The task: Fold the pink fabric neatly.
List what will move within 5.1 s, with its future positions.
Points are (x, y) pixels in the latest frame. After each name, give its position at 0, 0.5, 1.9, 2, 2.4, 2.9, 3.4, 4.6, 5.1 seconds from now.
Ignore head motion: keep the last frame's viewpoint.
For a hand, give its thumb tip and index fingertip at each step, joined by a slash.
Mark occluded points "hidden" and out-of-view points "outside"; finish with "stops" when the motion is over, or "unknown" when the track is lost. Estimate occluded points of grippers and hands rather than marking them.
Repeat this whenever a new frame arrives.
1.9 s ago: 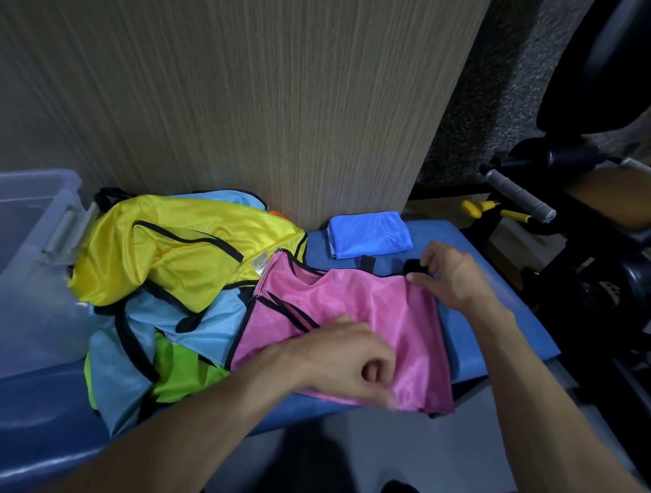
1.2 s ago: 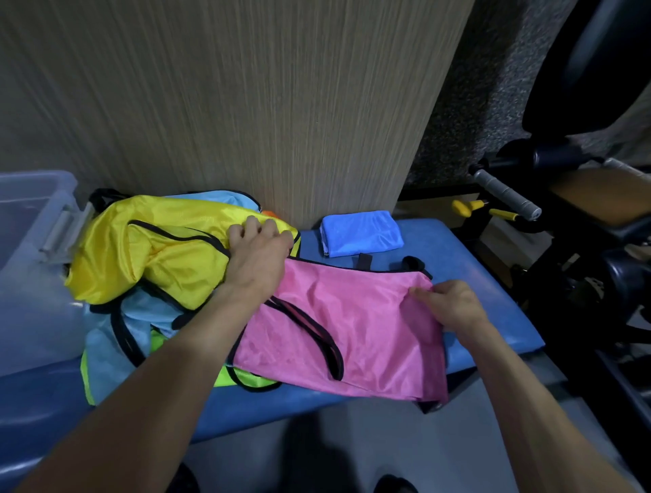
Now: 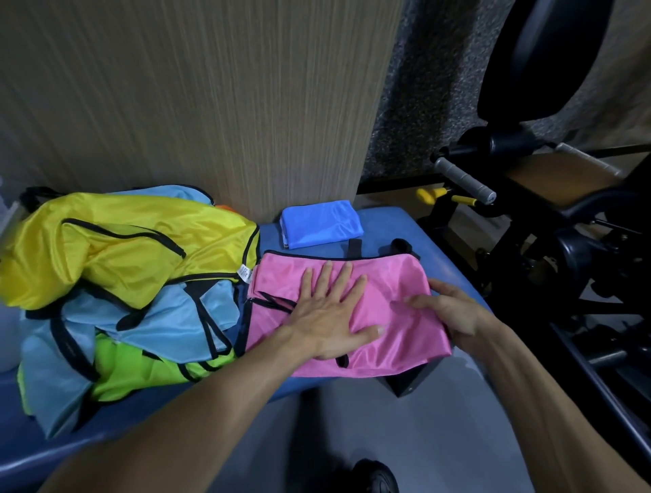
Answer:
pink fabric vest with black trim: (366, 313) (305, 321) (290, 308) (292, 306) (294, 293) (331, 314) (304, 290) (297, 288) (292, 298)
left hand: (381, 327)/(364, 272) (280, 246)/(293, 254) (287, 362)/(298, 323) (288, 380)/(298, 322) (260, 320)/(277, 280) (276, 239)/(264, 262) (268, 247)/(269, 259) (309, 333)/(325, 324) (261, 296)/(272, 296)
right hand: (399, 307)/(403, 286) (302, 279)/(312, 251) (332, 366)/(315, 330) (331, 360)/(316, 330) (319, 285)/(324, 307) (356, 221)/(364, 242) (328, 275)/(344, 251) (336, 322)/(339, 329) (328, 320)/(320, 326)

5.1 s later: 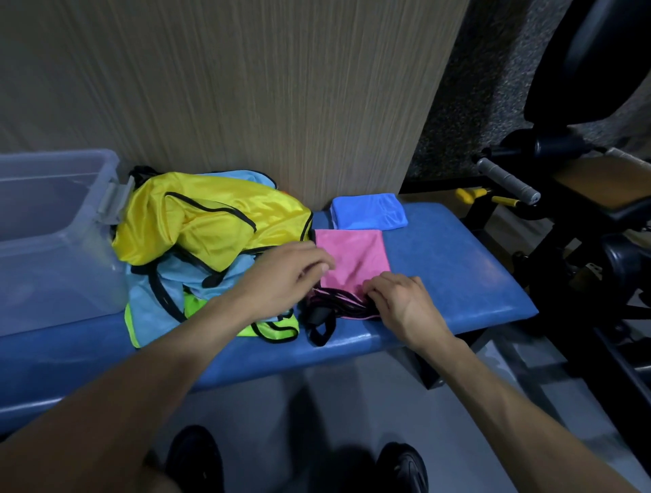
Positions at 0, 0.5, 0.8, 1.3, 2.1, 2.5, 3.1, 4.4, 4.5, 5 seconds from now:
pink fabric vest with black trim: (349, 272) (349, 274) (351, 276) (350, 276) (350, 267) (350, 271) (346, 278) (366, 284) (367, 282) (372, 282)
left hand: (325, 265)/(333, 268) (346, 338)/(325, 321) (312, 314)/(304, 323) (311, 343)/(327, 332) (308, 326)/(338, 311) (311, 293)/(341, 290) (326, 293)/(326, 293) (340, 258)/(319, 283) (340, 255)/(322, 282) (344, 256)/(330, 253)
right hand: (378, 296)/(370, 300) (365, 319)/(363, 300) (364, 319)/(364, 301) (367, 326)/(364, 306) (342, 311)/(341, 279) (351, 329)/(345, 305) (367, 330)/(359, 305) (388, 274)/(390, 284) (393, 271)/(395, 283) (400, 263)/(412, 265)

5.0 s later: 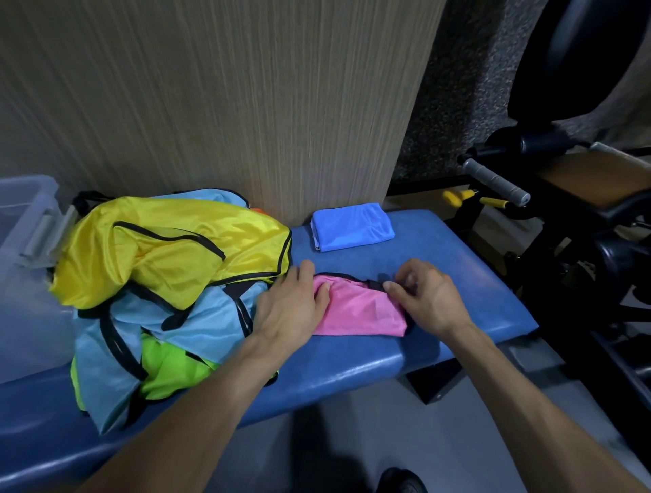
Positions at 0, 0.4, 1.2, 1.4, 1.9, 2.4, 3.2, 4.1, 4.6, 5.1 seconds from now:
pink fabric vest with black trim: (358, 307) (358, 312) (362, 307) (362, 308) (363, 309) (362, 305) (345, 296) (350, 308) (348, 307) (352, 228)
left hand: (325, 280)/(310, 277) (330, 291)/(349, 283) (350, 286)/(342, 281) (349, 291)/(350, 286) (343, 293)/(357, 292) (357, 272)/(355, 275) (317, 260)/(328, 265) (313, 276)/(324, 282) (332, 274)/(348, 288) (326, 204)/(333, 211)
right hand: (388, 284)/(401, 285) (379, 311)/(388, 302) (376, 302)/(392, 296) (379, 297)/(395, 288) (384, 298)/(388, 294) (379, 285)/(385, 285) (368, 274)/(386, 284) (376, 270)/(391, 279) (357, 254)/(377, 259) (372, 196)/(383, 204)

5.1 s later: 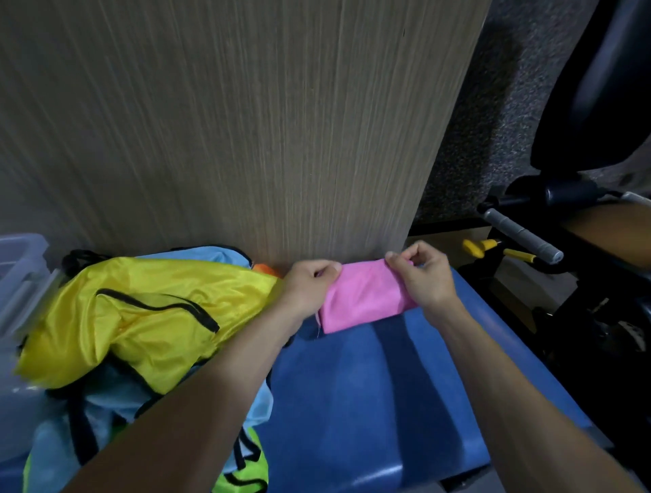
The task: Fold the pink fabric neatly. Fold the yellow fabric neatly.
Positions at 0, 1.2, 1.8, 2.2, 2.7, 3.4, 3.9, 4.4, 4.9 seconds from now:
pink fabric vest with black trim: (364, 295) (345, 283) (324, 393) stops
yellow fabric vest with black trim: (151, 315) (151, 315) (153, 302) (164, 345) (242, 303) (295, 411) (278, 387) (303, 369) (270, 408)
left hand: (337, 265)/(344, 273) (331, 283)/(336, 253) (180, 354)/(175, 342) (163, 419)/(154, 327) (145, 344)/(140, 332) (209, 297)/(212, 299) (223, 381)/(234, 378) outside/(278, 435) (142, 303)/(165, 325)
right hand: (387, 258)/(400, 268) (364, 268)/(370, 247) (167, 378)/(184, 355) (178, 325)/(185, 349) (423, 267)/(404, 257) (321, 354)/(300, 352) (296, 363)/(291, 337) (317, 362)/(298, 340) (336, 372)/(324, 352)

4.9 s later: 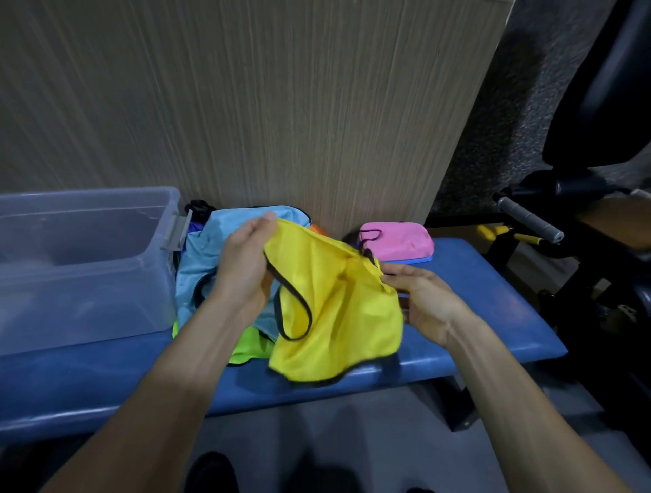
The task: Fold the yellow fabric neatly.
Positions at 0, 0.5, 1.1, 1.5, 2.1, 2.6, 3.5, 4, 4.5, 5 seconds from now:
yellow fabric vest with black trim: (334, 305) (346, 337) (337, 339) (343, 324) (312, 269) (255, 262) (361, 290) (368, 303) (330, 305) (323, 312)
left hand: (275, 215)/(288, 229) (331, 250)/(344, 265) (345, 268)/(337, 245) (291, 253)/(288, 238) (380, 52)/(374, 46) outside (305, 183)/(261, 215) (228, 308)/(174, 317) (139, 161)/(130, 157) (122, 142)/(127, 121)
right hand: (381, 280)/(372, 271) (381, 301)/(374, 276) (353, 295)/(355, 289) (390, 244)/(406, 242) (388, 48)/(409, 50) outside outside (506, 32)/(504, 31) (545, 96)/(535, 88) (537, 134)/(517, 125)

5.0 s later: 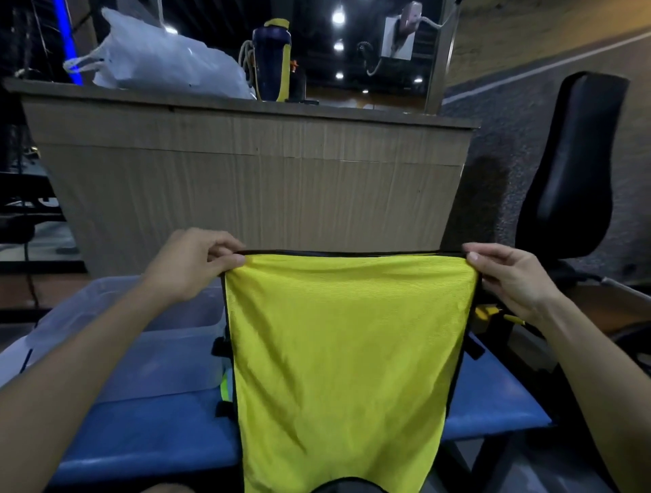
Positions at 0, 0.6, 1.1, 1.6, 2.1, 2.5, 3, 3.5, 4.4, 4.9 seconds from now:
yellow fabric vest with black trim: (348, 366) (344, 364) (362, 387) (356, 413) (409, 360) (430, 362) (400, 370) (407, 373) (382, 376) (406, 368)
left hand: (244, 260)/(249, 250) (267, 255)/(256, 263) (363, 262)/(360, 270) (370, 251)/(381, 271) (343, 285)/(335, 292) (381, 310)/(377, 291) (372, 275)/(368, 278) (352, 278)/(359, 289) (313, 306)/(326, 284) (316, 310)/(337, 333)
right hand: (471, 258)/(462, 250) (458, 256)/(439, 267) (366, 251)/(370, 272) (367, 255)/(379, 275) (427, 245)/(420, 249) (429, 235)/(414, 241) (418, 241)/(407, 249) (425, 248)/(406, 251) (431, 276)/(413, 271) (435, 255)/(418, 243)

